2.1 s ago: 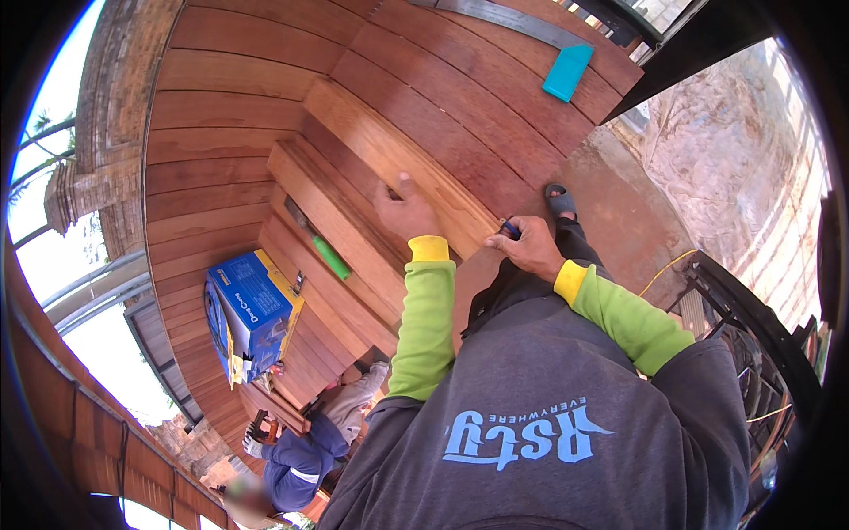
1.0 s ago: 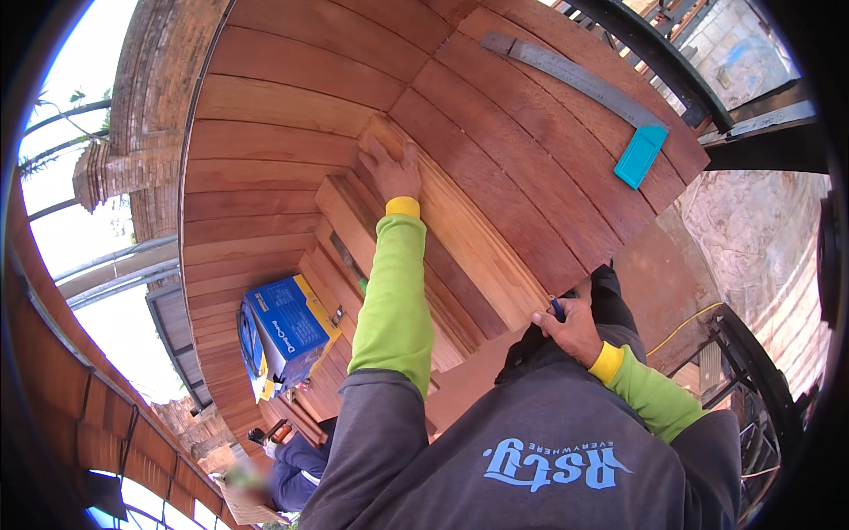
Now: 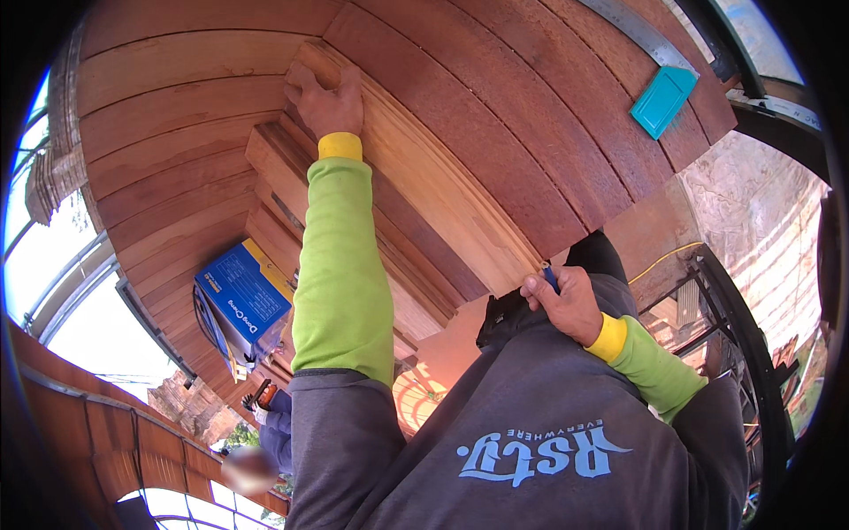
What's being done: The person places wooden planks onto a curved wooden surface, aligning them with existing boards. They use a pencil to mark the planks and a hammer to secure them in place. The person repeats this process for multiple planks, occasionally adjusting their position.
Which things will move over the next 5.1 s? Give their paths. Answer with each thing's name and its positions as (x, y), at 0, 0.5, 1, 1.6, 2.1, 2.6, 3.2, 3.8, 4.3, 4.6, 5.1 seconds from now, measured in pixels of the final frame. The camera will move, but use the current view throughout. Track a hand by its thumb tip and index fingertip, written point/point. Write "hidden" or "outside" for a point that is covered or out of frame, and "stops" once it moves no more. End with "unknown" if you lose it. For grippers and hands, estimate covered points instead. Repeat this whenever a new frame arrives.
blue carpenter's pencil: (550, 277) (550, 279) (552, 279) (554, 279) (553, 277) (552, 282) (553, 282) (564, 247) (363, 40) (380, 53) (502, 191)
left hand: (351, 67)/(301, 58) (351, 68)/(294, 62) (354, 65)/(294, 61) (356, 68)/(297, 62) (354, 68)/(296, 63) (354, 68)/(302, 64) (358, 66)/(302, 63) (327, 70)/(299, 66) stops
right hand: (528, 277)/(528, 293) (527, 278)/(526, 293) (529, 277)/(526, 293) (532, 278)/(528, 296) (532, 280)/(530, 298) (533, 279)/(532, 294) (533, 278)/(532, 292) (566, 216)/(535, 220) (346, 42)/(360, 55) (361, 54)/(382, 65) (484, 187)/(485, 190)

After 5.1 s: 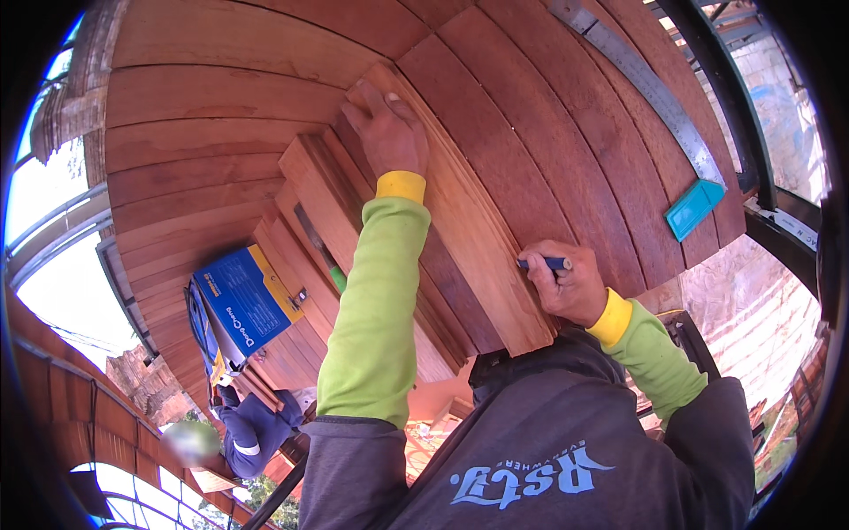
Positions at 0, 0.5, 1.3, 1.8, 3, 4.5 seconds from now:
blue carpenter's pencil: (544, 264) (418, 57) (564, 309) (536, 250) (499, 194) (399, 47)
right hand: (529, 257)/(528, 259) (399, 57)/(420, 73) (547, 302)/(547, 299) (522, 256)/(523, 253) (480, 192)/(483, 192) (381, 53)/(401, 60)

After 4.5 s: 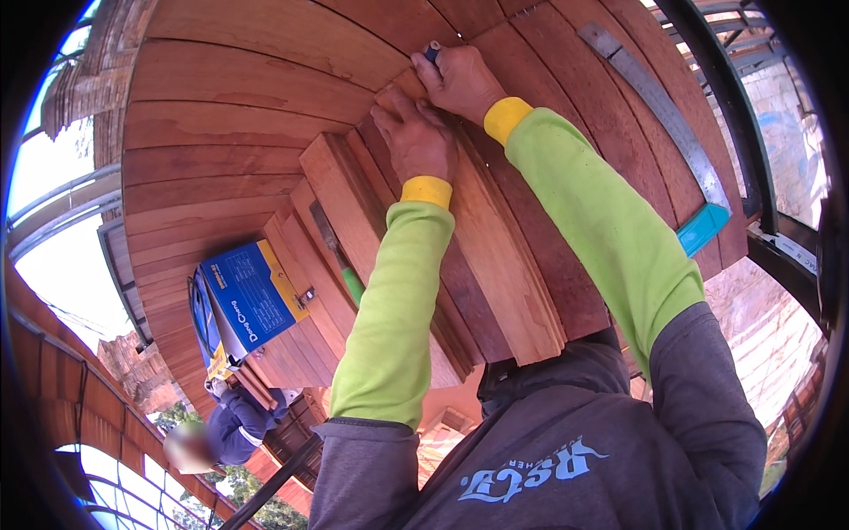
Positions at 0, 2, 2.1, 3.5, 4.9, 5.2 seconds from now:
blue carpenter's pencil: (430, 56) hidden hidden (685, 298) (568, 343) (567, 341)
smooth light wooden plank: (487, 225) (565, 266) (583, 269) (614, 248) stops
knotty light wooden plank: hidden hidden hidden (470, 313) (489, 255) (493, 232)
left hand: (419, 104)/(391, 87) (461, 143)/(394, 149) (494, 136)/(411, 137) (521, 379)/(463, 378) (483, 246)/(490, 229) (473, 213)/(479, 199)
right hand: (412, 60)/(430, 68) (664, 381)/(644, 370) (662, 389)/(648, 375) (679, 289)/(674, 285) (546, 344)/(571, 338) (547, 338)/(556, 343)

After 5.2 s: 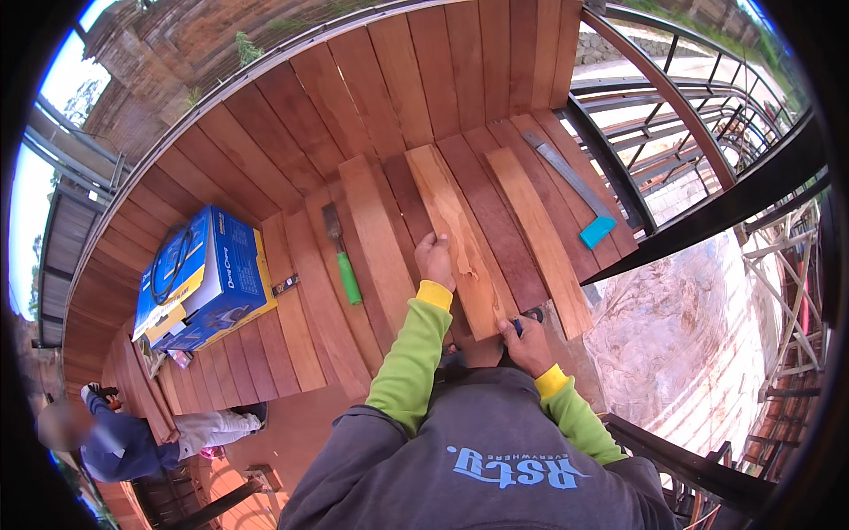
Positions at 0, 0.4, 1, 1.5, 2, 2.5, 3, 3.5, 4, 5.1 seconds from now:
blue carpenter's pencil: (517, 326) (522, 323) (521, 317) (519, 317) (595, 318) (586, 340) (530, 340) (521, 331) (517, 327) (512, 331)
smooth light wooden plank: (541, 240) (541, 240) (541, 240) (541, 240) (534, 242) (528, 249) (461, 249) (454, 244) (450, 244) (446, 246)
left hand: (445, 234)/(449, 228) (442, 243)/(439, 233) (481, 262)/(458, 238) (501, 329)/(495, 284) (493, 246)/(482, 224) (470, 210)/(459, 204) (421, 195)/(414, 188) (418, 186)/(405, 182) (417, 183)/(404, 178) (421, 201)/(405, 195)
right hand: (501, 321)/(507, 336) (505, 315)/(505, 329) (507, 311)/(509, 327) (505, 311)/(509, 329) (584, 312)/(590, 318) (575, 330)/(565, 341) (516, 331)/(511, 330) (507, 325)/(505, 320) (503, 324)/(498, 316) (490, 329)/(509, 345)

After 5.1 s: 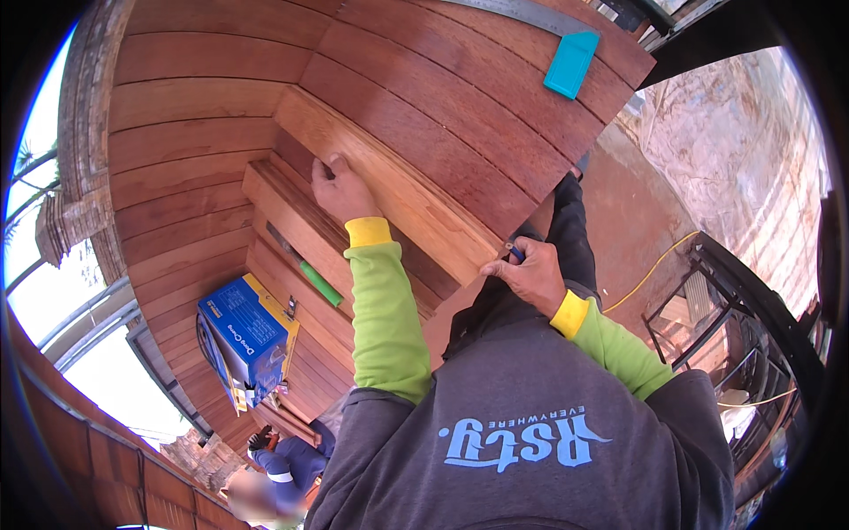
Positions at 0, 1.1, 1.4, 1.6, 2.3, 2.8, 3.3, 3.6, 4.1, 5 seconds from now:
blue carpenter's pencil: (515, 252) (512, 250) (513, 249) (515, 248) (519, 251) (445, 216) (437, 211) (442, 214) (480, 252) (493, 262)
left hand: (333, 156)/(321, 156) (342, 145)/(326, 146) (342, 143)/(320, 151) (346, 139)/(318, 151) (337, 125)/(308, 124) (338, 127)/(309, 123) (337, 126)/(309, 123) (336, 126)/(309, 124) stops
right hand: (481, 267)/(518, 268) (482, 266)/(513, 266) (482, 262)/(510, 266) (488, 251)/(513, 265) (495, 252)/(515, 263) (438, 255)/(458, 202) (440, 247)/(451, 203) (438, 254)/(455, 210) (472, 291)/(492, 231) (475, 285)/(503, 237)

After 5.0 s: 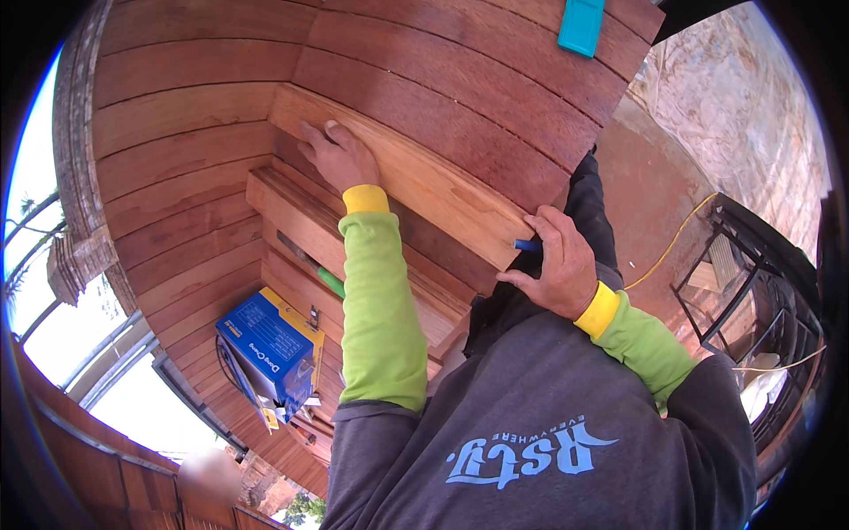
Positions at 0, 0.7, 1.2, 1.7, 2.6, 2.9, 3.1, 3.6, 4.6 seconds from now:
blue carpenter's pencil: (527, 245) (547, 252) (544, 165) (348, 57) (286, 67) (333, 92) (355, 100) (280, 68) (495, 180)
smooth light wooden plank: (402, 171) (406, 173) (407, 168) (396, 160) (391, 153) (391, 155) (387, 154) (388, 154) (395, 166)
left hand: (330, 122)/(300, 121) (331, 121)/(302, 121) (336, 124)/(304, 124) stops
right hand: (510, 273)/(535, 216) (520, 274)/(547, 227) (547, 140)/(520, 137) (341, 53)/(340, 61) (280, 68)/(289, 72) (329, 95)/(340, 95) (351, 103)/(354, 102) (273, 71)/(286, 71) (488, 191)/(483, 180)

